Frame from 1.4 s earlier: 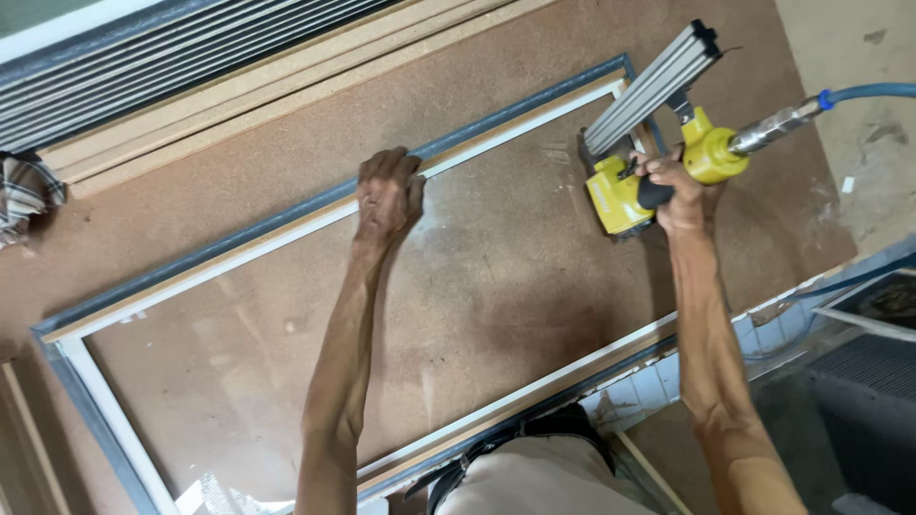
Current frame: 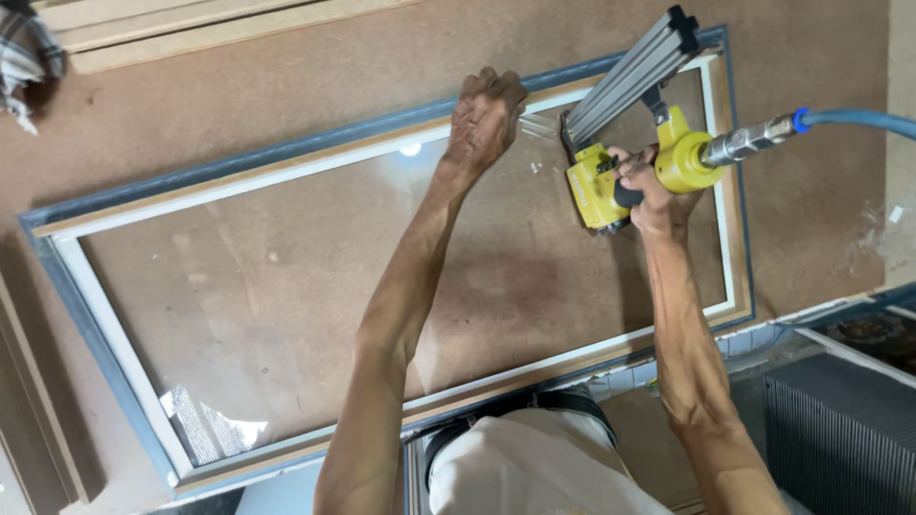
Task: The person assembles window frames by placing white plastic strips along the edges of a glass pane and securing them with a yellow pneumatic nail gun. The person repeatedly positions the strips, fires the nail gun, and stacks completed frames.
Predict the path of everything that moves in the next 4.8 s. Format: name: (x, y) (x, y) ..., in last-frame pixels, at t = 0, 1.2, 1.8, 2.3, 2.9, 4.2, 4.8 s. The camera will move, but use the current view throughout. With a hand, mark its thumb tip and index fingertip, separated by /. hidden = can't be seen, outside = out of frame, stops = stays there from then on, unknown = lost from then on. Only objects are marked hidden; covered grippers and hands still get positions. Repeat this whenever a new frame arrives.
yellow pneumatic nail gun: (640, 146) (476, 183) (360, 196) (327, 219) (152, 248) (361, 329) (387, 324)
long thin wooden strip: (386, 139) (301, 200) (232, 178) (226, 202) (62, 225) (125, 302) (125, 302)
short thin wooden strip: hidden hidden hidden hidden hidden (40, 375) (136, 337)
left hand: (519, 106)/(521, 99) (346, 150)/(343, 142) (291, 161)/(295, 150) (274, 162)/(274, 149) (154, 188)/(161, 185) (56, 355)/(54, 362) (129, 346)/(116, 334)
right hand: (634, 168)/(653, 152) (467, 197)/(485, 179) (356, 214)/(370, 200) (320, 236)/(331, 222) (153, 264)/(157, 253) (357, 352)/(369, 340) (393, 343)/(405, 329)

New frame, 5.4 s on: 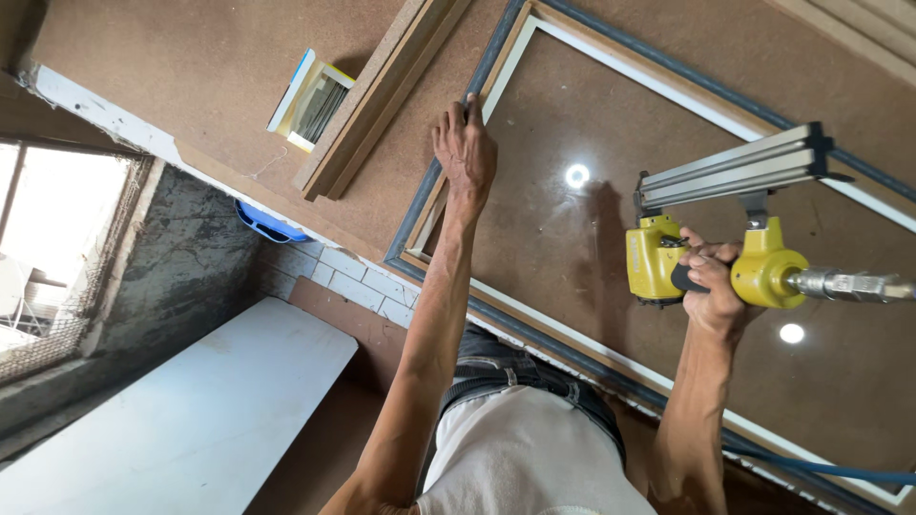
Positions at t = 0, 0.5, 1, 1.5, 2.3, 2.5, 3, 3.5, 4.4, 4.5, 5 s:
yellow pneumatic nail gun: (716, 229) (670, 83) (626, 25) (630, 28) (585, 86) (586, 86) (539, 173) (523, 200) (854, 431) outside outside
grey-edged frame with glass pane: (694, 250) (694, 250) (694, 250) (694, 250) (694, 250) (694, 250) (694, 250) (694, 250) (699, 287) (709, 285) (737, 300)
short thin wooden strip: (465, 132) (488, 133) (484, 127) (489, 128) (493, 134) (493, 132) (475, 156) (480, 149) (487, 147) stops
left hand: (468, 127)/(471, 92) (486, 128)/(489, 105) (494, 132)/(495, 108) (494, 133)/(497, 111) (487, 153)/(490, 134) (486, 156)/(490, 136) (461, 211)/(458, 194) (457, 222)/(453, 205) (405, 208)/(391, 219) (394, 207)/(384, 212) (763, 159)/(786, 123)
right hand: (706, 265)/(717, 262) (663, 114)/(674, 102) (624, 51)/(640, 57) (637, 51)/(650, 55) (596, 123)/(607, 127) (605, 122)/(609, 118) (555, 206)/(565, 206) (539, 229)/(553, 230) (830, 448)/(835, 451) outside outside

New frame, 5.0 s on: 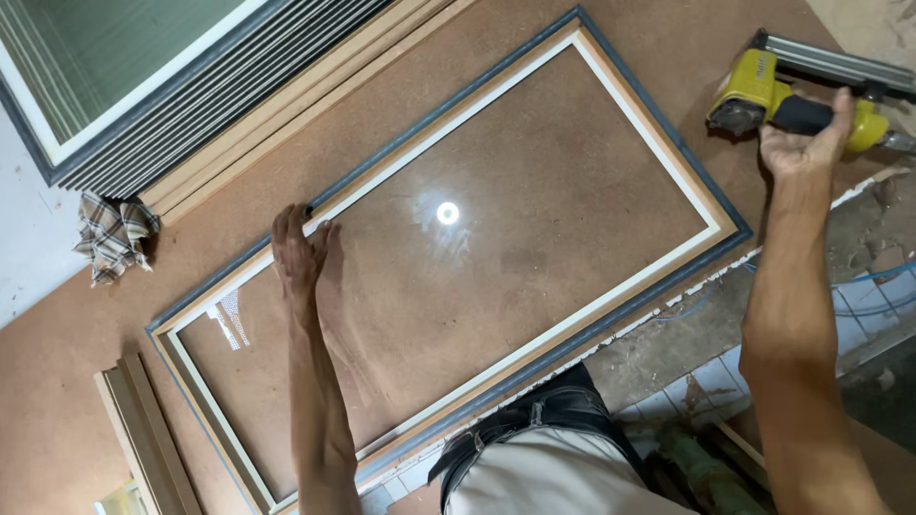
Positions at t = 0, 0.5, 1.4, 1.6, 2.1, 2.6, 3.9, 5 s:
yellow pneumatic nail gun: (809, 100) hidden hidden (726, 85) stops
grey-edged frame with glass pane: (444, 265) (441, 285) (497, 326) (551, 401) outside outside hidden hidden
grey-edged frame with glass pane: (122, 50) (122, 50) (122, 50) (122, 50) (122, 50) (122, 50) (122, 50) outside
left hand: (330, 214)/(304, 198) (355, 208)/(325, 218) outside outside/(434, 504) (633, 470)/(613, 486) outside (391, 274)/(394, 268) unknown
right hand: (854, 76)/(824, 93) (533, 388)/(533, 385) (787, 461)/(734, 435) outside outside outside (593, 220)/(577, 207) outside

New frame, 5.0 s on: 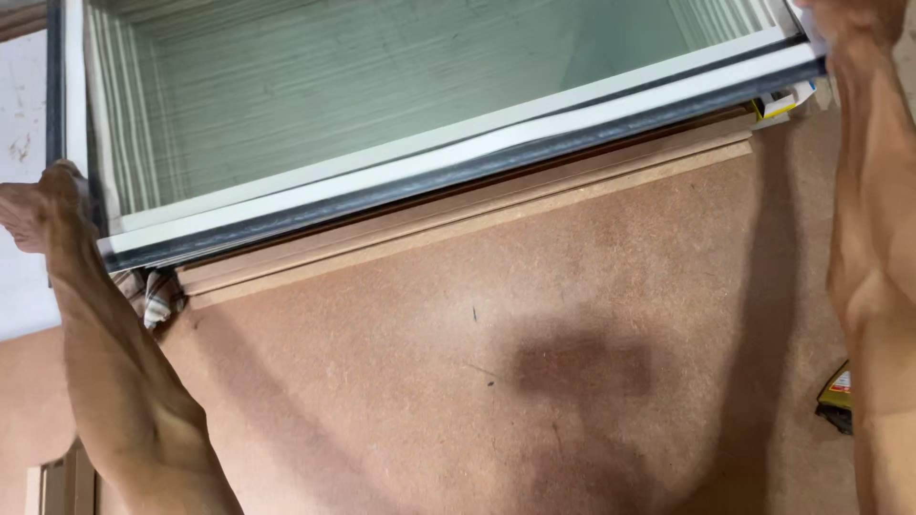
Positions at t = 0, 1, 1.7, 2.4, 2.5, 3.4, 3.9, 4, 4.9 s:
yellow pneumatic nail gun: (837, 398) (837, 398) (887, 380) (911, 393) (902, 391) (893, 395) (830, 334) (803, 324) (756, 339)
grey-edged frame with glass pane: (429, 93) (484, 435) (512, 441) (472, 457) stops
long thin wooden strip: (472, 225) (472, 225) (472, 225) (455, 247) (431, 257) (452, 322) (455, 328) (447, 330) (447, 342)
right hand: (795, 14)/(803, 30) (880, 486)/(883, 476) outside (891, 405)/outside (879, 404)/(913, 396) (861, 408)/(886, 408) (827, 351)/(849, 341) (797, 338)/(816, 332) (759, 361)/(773, 356)

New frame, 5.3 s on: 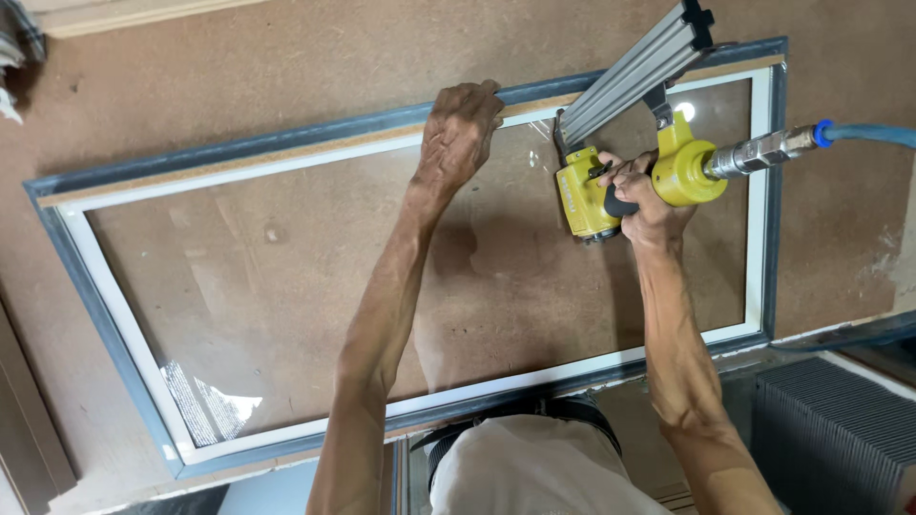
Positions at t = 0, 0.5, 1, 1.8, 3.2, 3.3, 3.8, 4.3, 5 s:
yellow pneumatic nail gun: (637, 150) (636, 153) (494, 165) (448, 188) (314, 191) (315, 180) (263, 163) (246, 183) (253, 178)
long thin wooden strip: (408, 132) (402, 130) (381, 139) (359, 138) (70, 320) stops
short thin wooden strip: hidden hidden hidden hidden hidden hidden (27, 353) outside (175, 277)
left hand: (501, 115)/(503, 103) (499, 111)/(501, 105) (366, 132)/(364, 123) (370, 130)/(371, 116) (138, 223)/(116, 203) (76, 283)/(52, 272) (21, 321)/outside outside (190, 294)/(168, 277)
right hand: (630, 180)/(642, 177) (625, 186)/(637, 175) (489, 198)/(500, 187) (444, 222)/(451, 210) (328, 223)/(330, 196) (333, 215)/(336, 187) (279, 185)/(284, 155) (256, 204)/(250, 173) (279, 206)/(274, 196)

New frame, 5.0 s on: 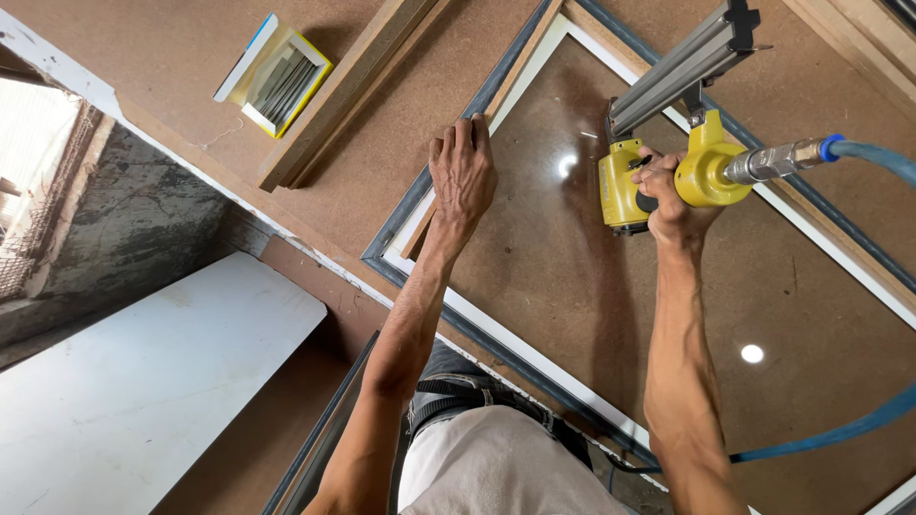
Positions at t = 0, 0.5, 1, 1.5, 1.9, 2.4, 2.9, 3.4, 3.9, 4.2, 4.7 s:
yellow pneumatic nail gun: (676, 143) (670, 96) (673, 90) (673, 95) (657, 59) (648, 60) (632, 87) (584, 131) (575, 157) (516, 219) (510, 225)
short thin wooden strip: (479, 126) (480, 138) (481, 136) (483, 140) (487, 139) (487, 142) (489, 142) (483, 152) (482, 150) (471, 163) (472, 151)
left hand: (472, 147)/(475, 120) (470, 158)/(472, 127) (482, 139)/(488, 105) (488, 128)/(490, 111) (494, 126)/(494, 112) (495, 131)/(496, 116) (495, 127)/(496, 114) (478, 158)/(478, 141) (483, 159)/(473, 140) (426, 232)/(420, 212) (442, 232)/(420, 214)
right hand: (662, 176)/(670, 167) (670, 135)/(675, 136) (677, 131)/(682, 115) (664, 130)/(680, 138) (662, 102)/(674, 100) (659, 98)/(671, 102) (643, 131)/(647, 120) (597, 177)/(598, 172) (585, 203)/(588, 196) (530, 262)/(533, 256) (521, 264)/(525, 258)

